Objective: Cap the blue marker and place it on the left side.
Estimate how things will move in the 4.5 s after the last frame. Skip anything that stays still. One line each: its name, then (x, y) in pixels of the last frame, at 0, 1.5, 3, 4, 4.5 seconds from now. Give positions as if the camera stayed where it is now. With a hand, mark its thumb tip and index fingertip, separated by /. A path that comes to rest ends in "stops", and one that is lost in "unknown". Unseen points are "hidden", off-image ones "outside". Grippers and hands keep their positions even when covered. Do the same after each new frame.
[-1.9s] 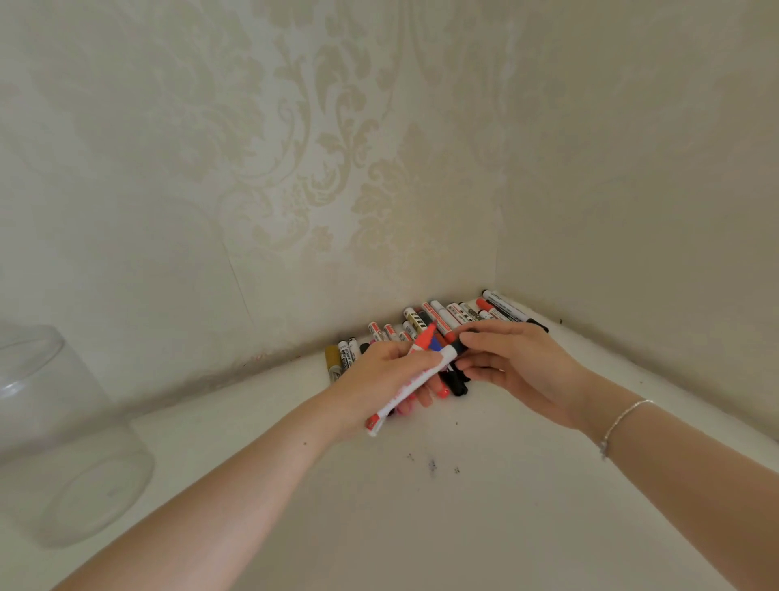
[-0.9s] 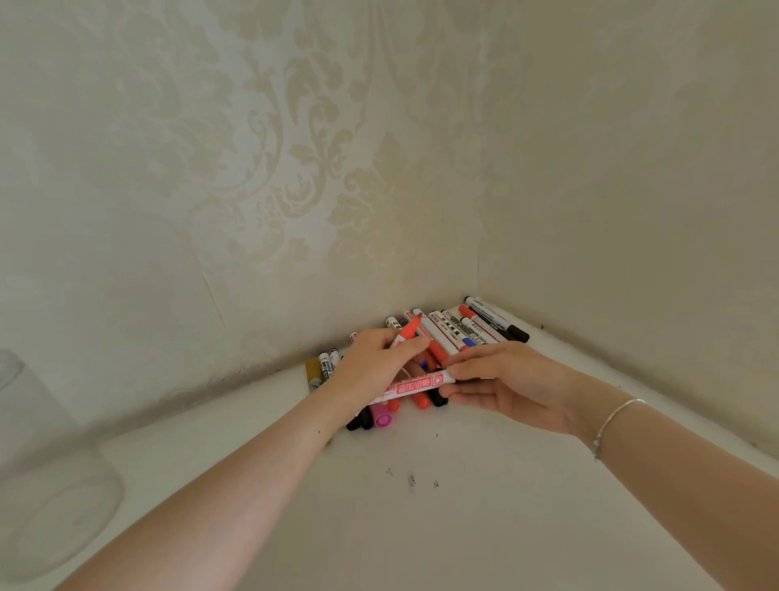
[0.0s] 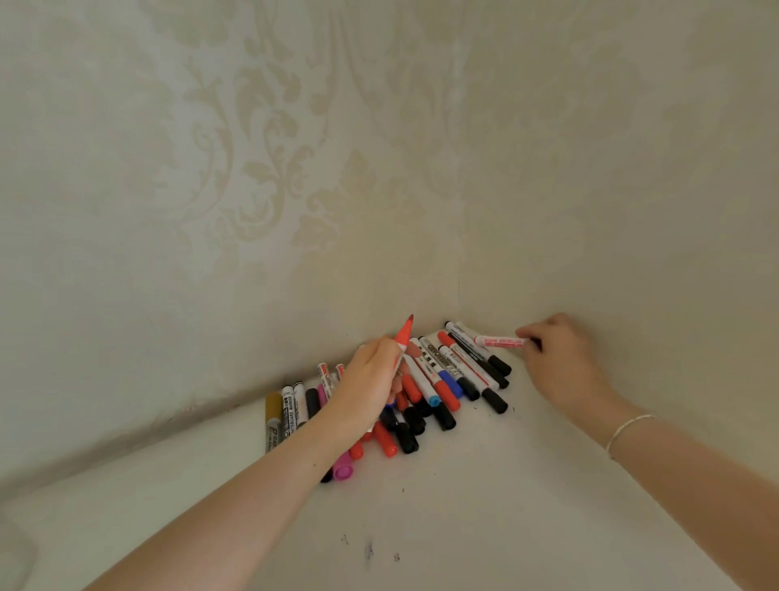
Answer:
white marker with pink label and black cap: (508, 342) (476, 335) (489, 346) stops
white marker with red tip: (392, 364) (409, 374) outside outside outside
left hand: (396, 343)/(421, 357) (421, 350)/(440, 365) outside outside outside
right hand: (532, 338)/(519, 330) (499, 337)/(492, 340) unknown

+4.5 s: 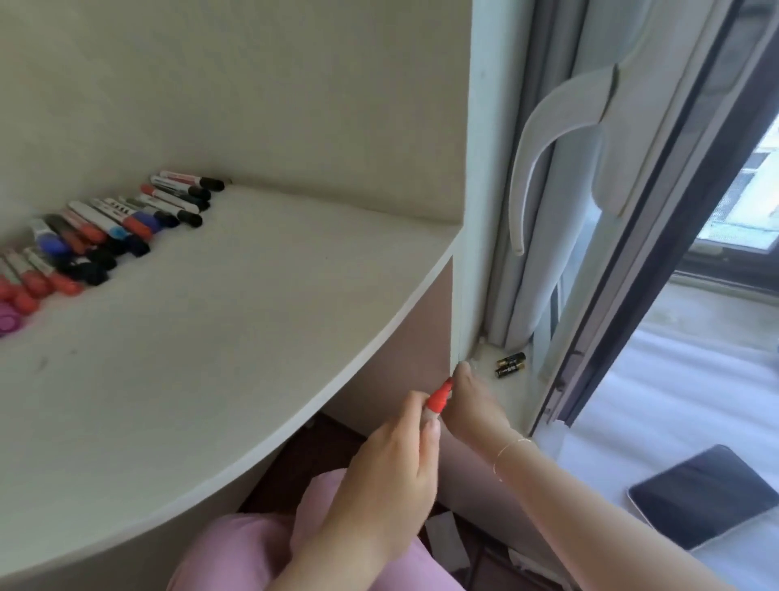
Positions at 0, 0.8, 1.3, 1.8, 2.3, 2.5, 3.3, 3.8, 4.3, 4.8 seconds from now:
white marker with red tip: (420, 433) (282, 340) outside outside (10, 135) (5, 116) (6, 119) (141, 164) (126, 138) (128, 144)
red marker cap: hidden (512, 369) outside outside outside (5, 79) outside (65, 90) (114, 93) (98, 91)
white marker with red cap: (158, 194) (158, 194) (158, 194) (158, 194) (158, 194) (158, 194) (158, 194) (158, 194) (158, 194) (126, 181)
left hand: (437, 413)/(447, 418) (299, 299)/(328, 330) outside/(49, 136) outside (37, 113)/(66, 144) (8, 92)/(53, 99) (22, 102)/(48, 119) outside outside/(15, 126) outside/(8, 123)
right hand: (456, 400)/(453, 390) (496, 350)/(500, 362) outside outside (27, 74)/(1, 76) (13, 72)/(5, 82) (6, 71)/(12, 88) (159, 155)/(160, 150) (123, 120)/(124, 108) (136, 179)/(147, 178)

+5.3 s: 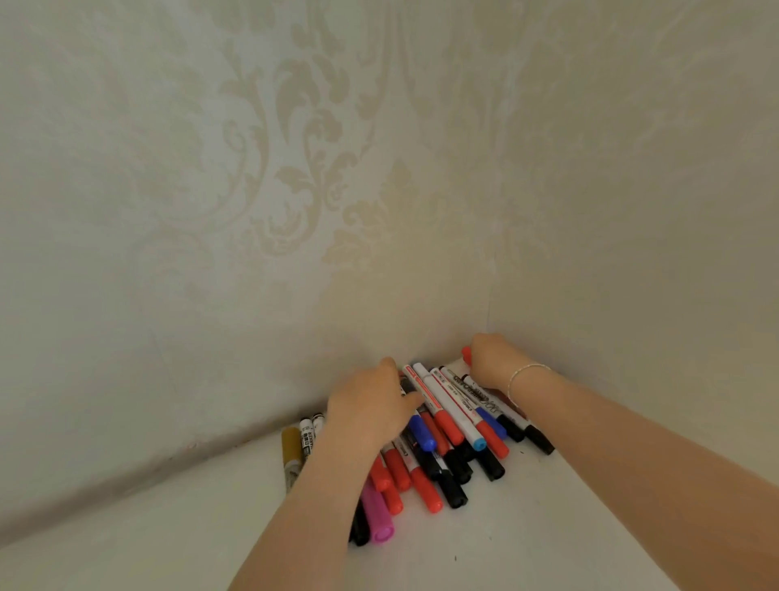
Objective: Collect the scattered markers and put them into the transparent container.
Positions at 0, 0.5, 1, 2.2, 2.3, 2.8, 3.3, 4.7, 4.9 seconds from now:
white marker with red tip: (505, 351) (503, 355) (460, 340) (526, 334) (527, 334) (522, 333) (517, 329) (445, 336) (437, 343)
red marker cap: (502, 301) (485, 294) (469, 282) (554, 284) (555, 283) (555, 284) (545, 284) (456, 294) (449, 302)
white marker with blue cap: (414, 422) (417, 425) (418, 344) (505, 338) (504, 337) (499, 333) (491, 335) (432, 310) (426, 315)
white marker with red cap: (472, 363) (495, 358) (444, 341) (513, 348) (514, 348) (509, 343) (503, 341) hidden hidden
small bunch of red markers: hidden hidden hidden (436, 425) (439, 423) (431, 408) (436, 420) (417, 350) (411, 354)
left hand: (419, 389)/(396, 380) (395, 406)/(419, 392) (424, 332)/(430, 332) (413, 409)/(451, 396) (415, 411)/(450, 392) (423, 400)/(443, 392) (438, 423)/(447, 417) (416, 311)/(421, 293) (408, 320)/(397, 287)
right hand: (478, 365)/(477, 363) (471, 325)/(473, 317) (431, 320)/(411, 299) (501, 298)/(498, 291) (503, 296)/(499, 290) (498, 294)/(497, 286) (489, 294)/(486, 288) (411, 305)/(397, 298) (402, 307)/(387, 308)

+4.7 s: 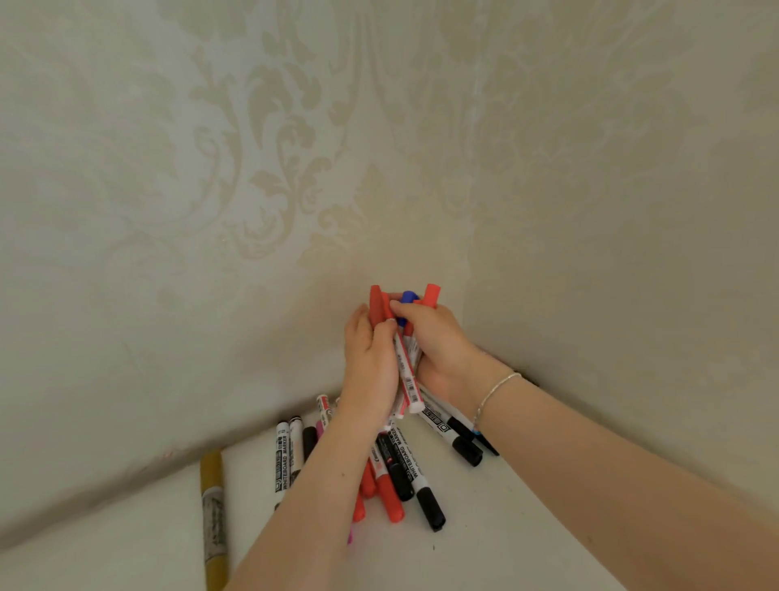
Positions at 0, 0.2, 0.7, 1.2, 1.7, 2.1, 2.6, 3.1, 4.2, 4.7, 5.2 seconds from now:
white marker with red tip: (421, 335) (413, 343) (431, 341) (448, 333) (478, 324) (510, 292) (430, 337) (443, 332) outside outside (226, 373)
red marker cap: (431, 295) (424, 302) (444, 286) (453, 277) (487, 269) (543, 244) (443, 279) (451, 268) outside outside (231, 311)
transparent round container: hidden hidden hidden hidden hidden hidden hidden hidden outside outside (175, 493)
white marker with red cap: hidden hidden (413, 343) (433, 339) (463, 333) (494, 297) (413, 342) (423, 342) outside outside (198, 389)
small bunch of red markers: (394, 350) (388, 354) (405, 344) (422, 338) (455, 323) (482, 291) (400, 343) (416, 336) outside outside (177, 397)
white marker with black cap: (448, 433) (448, 433) (448, 433) (448, 433) (436, 444) (407, 355) (393, 334) hidden hidden hidden hidden
left hand: (392, 312)/(397, 294) (385, 320)/(374, 289) (410, 326)/(436, 370) (425, 337)/(451, 354) (424, 433)/(449, 427) (414, 353)/(416, 342) (392, 319)/(399, 309) (386, 316)/(394, 308) outside outside (257, 467)/(193, 341)
right hand: (387, 306)/(374, 300) (378, 308)/(364, 310) (392, 311)/(398, 300) (412, 304)/(428, 293) (452, 293)/(467, 283) (483, 259)/(498, 257) (383, 311)/(398, 301) (407, 308)/(418, 289) unknown

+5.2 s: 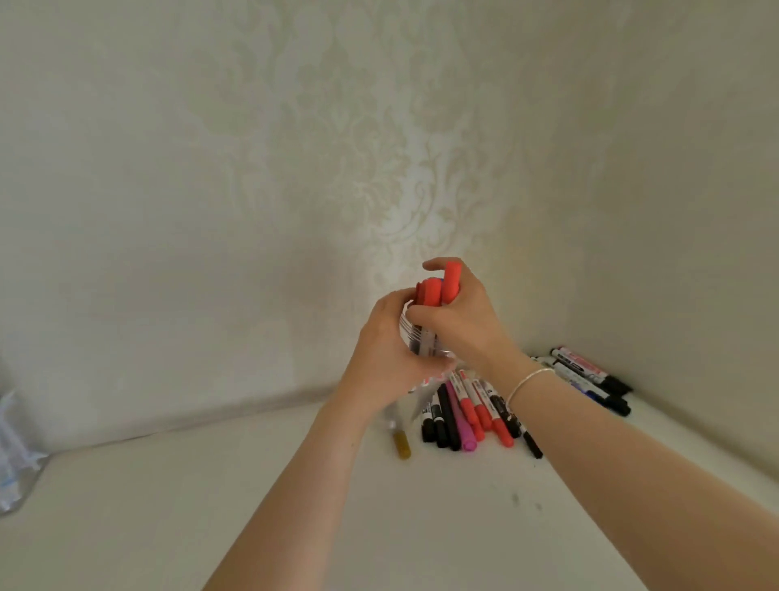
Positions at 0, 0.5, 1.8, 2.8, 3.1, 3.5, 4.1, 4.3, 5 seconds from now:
white marker with red tip: (444, 311) (563, 317) hidden hidden hidden hidden hidden hidden hidden
red marker cap: (452, 280) (569, 293) hidden hidden hidden hidden hidden hidden hidden
transparent round container: (417, 363) (540, 341) (480, 338) (433, 357) (415, 360) (413, 362) (416, 359) (416, 359) (401, 348)
white marker with blue cap: hidden hidden hidden (428, 365) (412, 368) (410, 369) (413, 367) (413, 368) (403, 357)
bunch of red-capped white markers: (494, 413) (494, 413) (494, 413) (494, 413) (494, 413) (488, 412) (498, 414) (508, 388) (495, 308)
left hand: (454, 362)/(427, 294) (582, 365)/(547, 278) (515, 376)/(487, 288) (443, 397)/(415, 313) (434, 394)/(397, 319) (431, 396)/(396, 320) (433, 394)/(400, 316) (432, 397)/(400, 317) (430, 387)/(375, 300)
right hand: (412, 313)/(420, 268) (531, 320)/(551, 308) (473, 346)/(450, 338) (461, 317)/(448, 325) (483, 394)/(511, 381) (453, 384)/(493, 375) (476, 402)/(488, 385) (489, 390)/(486, 382) (462, 335)/(470, 330)

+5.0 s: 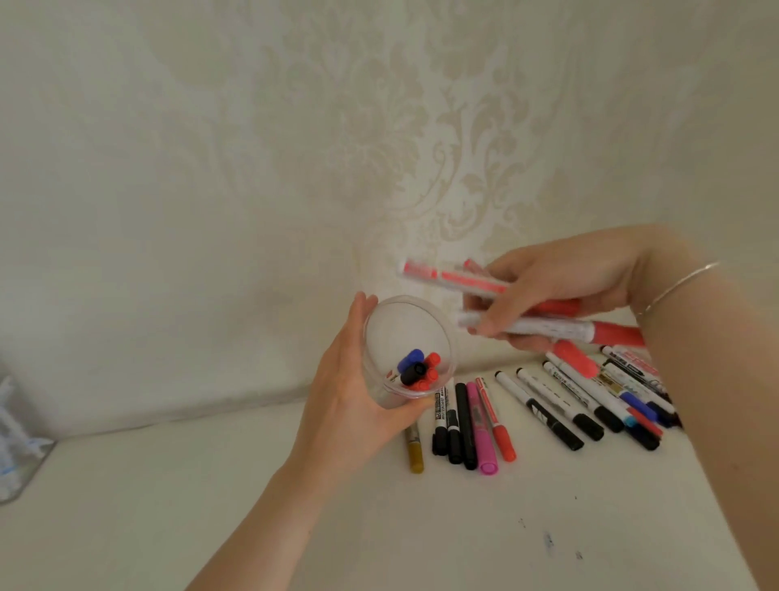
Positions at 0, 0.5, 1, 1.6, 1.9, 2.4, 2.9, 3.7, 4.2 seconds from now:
transparent round container: (405, 351) (425, 366) (423, 368) (421, 353) (404, 352) (400, 359) (393, 355) (418, 370) (617, 336)
white marker with blue cap: (408, 362) hidden hidden (416, 378) (401, 380) (394, 387) (390, 382) (424, 380) (612, 367)
bunch of red-capped white markers: (526, 310) (455, 371) (446, 372) (429, 366) (409, 370) (399, 378) (395, 372) (610, 364) outside
pink marker and red marker pair: (488, 424) (488, 424) (488, 424) (488, 424) (488, 424) (501, 441) (515, 277) (407, 344) (633, 343)
left hand: (442, 399)/(373, 291) (462, 410)/(391, 296) (461, 409)/(398, 293) (450, 399)/(387, 292) (437, 391)/(370, 301) (430, 398)/(368, 306) (422, 396)/(357, 302) (461, 406)/(395, 291) (656, 391)/(587, 274)
right hand: (482, 340)/(493, 333) (418, 381)/(413, 358) (395, 371)/(410, 366) (412, 337)/(393, 332) (468, 382)/(495, 384) (491, 447)/(503, 438) (520, 299)/(501, 294) (388, 347)/(399, 330) (677, 281)/(665, 287)

